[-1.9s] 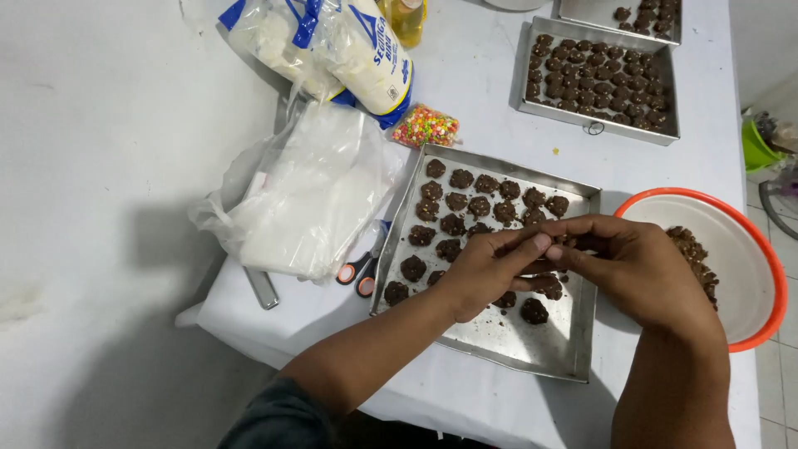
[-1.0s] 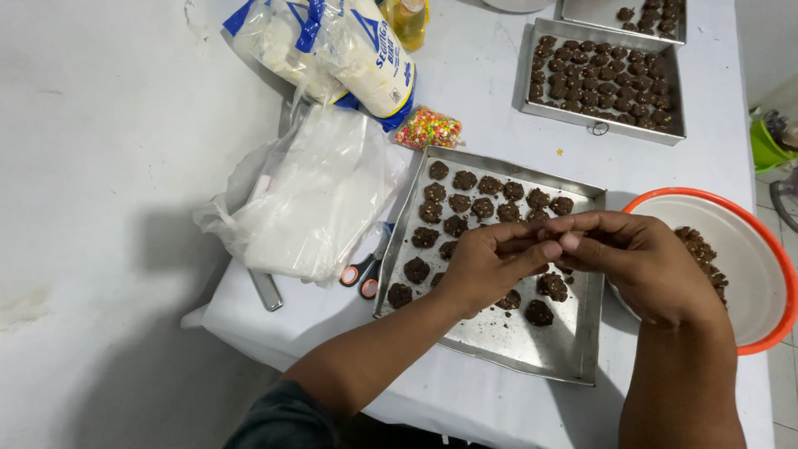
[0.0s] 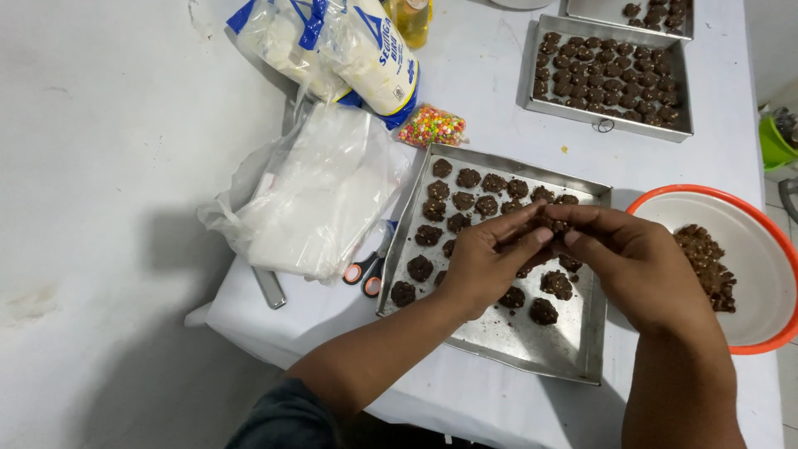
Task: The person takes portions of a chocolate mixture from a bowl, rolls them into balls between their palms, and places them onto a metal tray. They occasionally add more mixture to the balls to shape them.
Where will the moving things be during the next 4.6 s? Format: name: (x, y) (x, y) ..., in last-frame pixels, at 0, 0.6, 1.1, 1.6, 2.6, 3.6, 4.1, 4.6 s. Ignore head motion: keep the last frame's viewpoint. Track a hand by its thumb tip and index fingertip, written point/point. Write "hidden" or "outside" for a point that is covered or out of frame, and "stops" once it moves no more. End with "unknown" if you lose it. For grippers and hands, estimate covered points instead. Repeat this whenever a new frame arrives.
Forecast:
chocolate mixture ball: (555, 223) (555, 232) (560, 235) (548, 225) (540, 208) (539, 212) (527, 207) (526, 203)
left hand: (545, 236)/(541, 202) (548, 241)/(545, 212) (552, 244)/(550, 217) (544, 229)/(539, 211) (526, 216)/(527, 197) (525, 218)/(529, 200) (514, 210)/(519, 191) (512, 205)/(523, 193)
right hand: (567, 237)/(548, 211) (564, 241)/(561, 187) (576, 246)/(564, 186) (554, 236)/(550, 223) (553, 233)/(543, 195) (539, 224)/(550, 204) (530, 216)/(531, 212) (528, 217)/(528, 213)

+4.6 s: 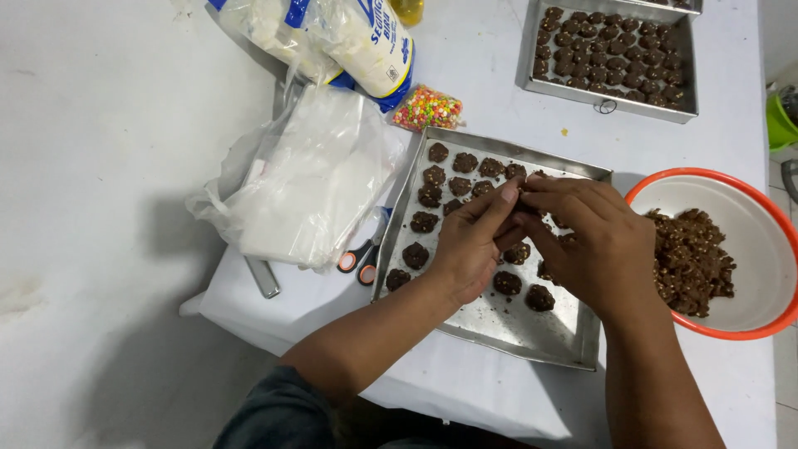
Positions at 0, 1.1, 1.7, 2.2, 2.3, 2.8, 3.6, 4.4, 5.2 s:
chocolate mixture ball: (524, 190) (536, 207) (548, 225) (530, 257) (530, 265) (530, 279) (515, 282) (524, 282) (531, 289)
left hand: (509, 192)/(520, 179) (525, 209)/(527, 186) (542, 214)/(546, 209) (532, 246)/(531, 238) (530, 255)/(529, 247) (523, 272)/(524, 259) (511, 274)/(516, 266) (515, 274)/(528, 266) (530, 279)/(548, 285)
right hand: (526, 204)/(526, 200) (525, 227)/(533, 186) (539, 239)/(545, 209) (532, 273)/(538, 262) (533, 278)/(538, 273) (536, 290)/(540, 285) (517, 293)/(526, 279) (513, 286)/(517, 261) (527, 284)/(527, 269)

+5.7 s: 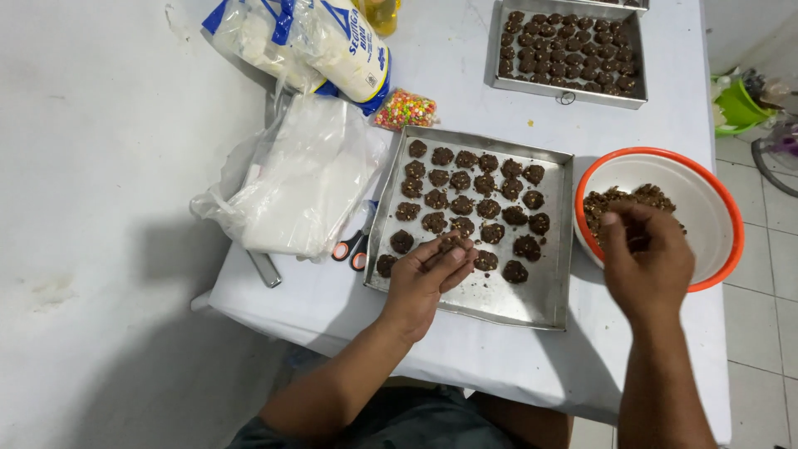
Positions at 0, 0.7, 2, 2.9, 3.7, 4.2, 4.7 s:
chocolate mixture ball: (454, 246) (449, 250) (451, 253) (482, 249) stops
left hand: (461, 254)/(462, 236) (456, 258)/(454, 238) (459, 262)/(462, 241) (475, 250)/(483, 239) (484, 255)/(484, 241) (482, 250)/(484, 237) (479, 248)/(484, 237)
right hand: (612, 218)/(615, 212) (603, 192)/(612, 195) (627, 188)/(630, 197) (484, 264)/(484, 251) (496, 265)/(491, 254) (513, 262)/(510, 238) (489, 261)/(499, 235)

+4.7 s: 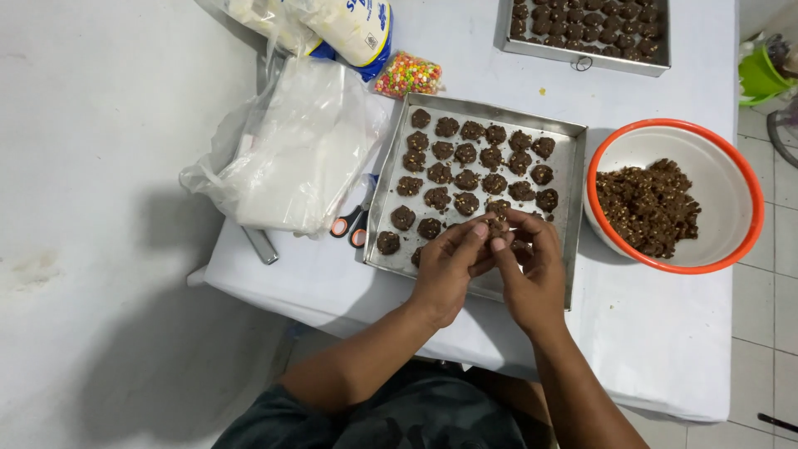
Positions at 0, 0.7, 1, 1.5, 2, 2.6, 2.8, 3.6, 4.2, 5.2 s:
chocolate mixture ball: (496, 228) (493, 230) (488, 234) (485, 231) (472, 221) (478, 231) (487, 241) (502, 259) (507, 257) (482, 225)
left hand: (487, 226)/(492, 214) (497, 243)/(495, 213) (497, 243)/(494, 219) (490, 238)/(489, 216) (485, 233)/(475, 206) (484, 240)/(484, 213) (489, 247)/(489, 219) (501, 248)/(509, 249) (491, 241)/(504, 243) (467, 225)/(477, 206)
right hand: (497, 240)/(508, 213) (499, 256)/(506, 211) (488, 262)/(496, 218) (491, 253)/(510, 220) (478, 258)/(495, 219) (504, 275)/(499, 232) (514, 272)/(509, 230) (486, 279)/(484, 233) (483, 266)/(487, 236) (465, 272)/(521, 223)

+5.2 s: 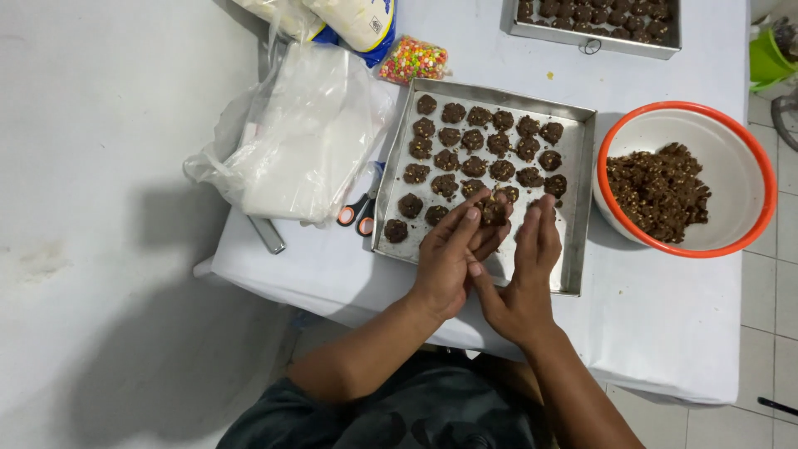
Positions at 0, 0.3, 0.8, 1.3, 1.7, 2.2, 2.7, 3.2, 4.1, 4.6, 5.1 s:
chocolate mixture ball: (491, 211) (487, 211) (483, 220) (491, 242) (509, 242) (503, 232) (491, 225) (470, 223) (465, 228) stops
left hand: (477, 211)/(486, 192) (461, 213)/(482, 190) (454, 218)/(474, 200) (495, 241)/(495, 227) (507, 241)/(509, 226) (495, 232)/(502, 210) (485, 229)/(489, 204) (463, 227)/(469, 202) (456, 234)/(459, 210) (461, 237)/(465, 212) (462, 236)/(466, 211)
right hand: (475, 258)/(533, 207) (472, 258)/(490, 212) (486, 261)/(497, 220) (500, 244)/(494, 233) (517, 247)/(522, 245) (508, 251)/(504, 235) (510, 257)/(547, 211) (657, 198)/(654, 182) (659, 202)/(658, 198) (654, 208)/(652, 196) (671, 211)/(688, 216)

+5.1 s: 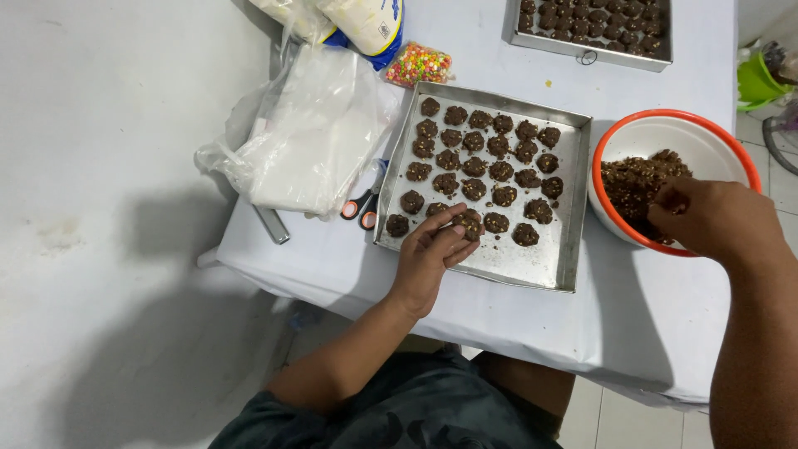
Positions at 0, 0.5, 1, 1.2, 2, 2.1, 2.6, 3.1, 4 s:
chocolate mixture ball: (468, 224) (470, 225) (492, 209) (489, 215) (485, 229) (487, 234) (508, 265) (495, 227) (492, 241)
left hand: (461, 229)/(466, 207) (462, 228)/(470, 205) (477, 225)/(481, 191) (479, 228)/(475, 191) (486, 232)/(484, 203) (489, 238)/(489, 209) (507, 272)/(516, 247) (488, 225)/(494, 210) (486, 233)/(491, 222)
right hand: (662, 212)/(678, 218) (686, 193)/(685, 194) (526, 238)/(533, 227) (492, 242)/(501, 231) (491, 253)/(507, 250) (490, 255)/(508, 255) (497, 283)/(529, 273) (498, 247)/(520, 223) (484, 260)/(496, 218)

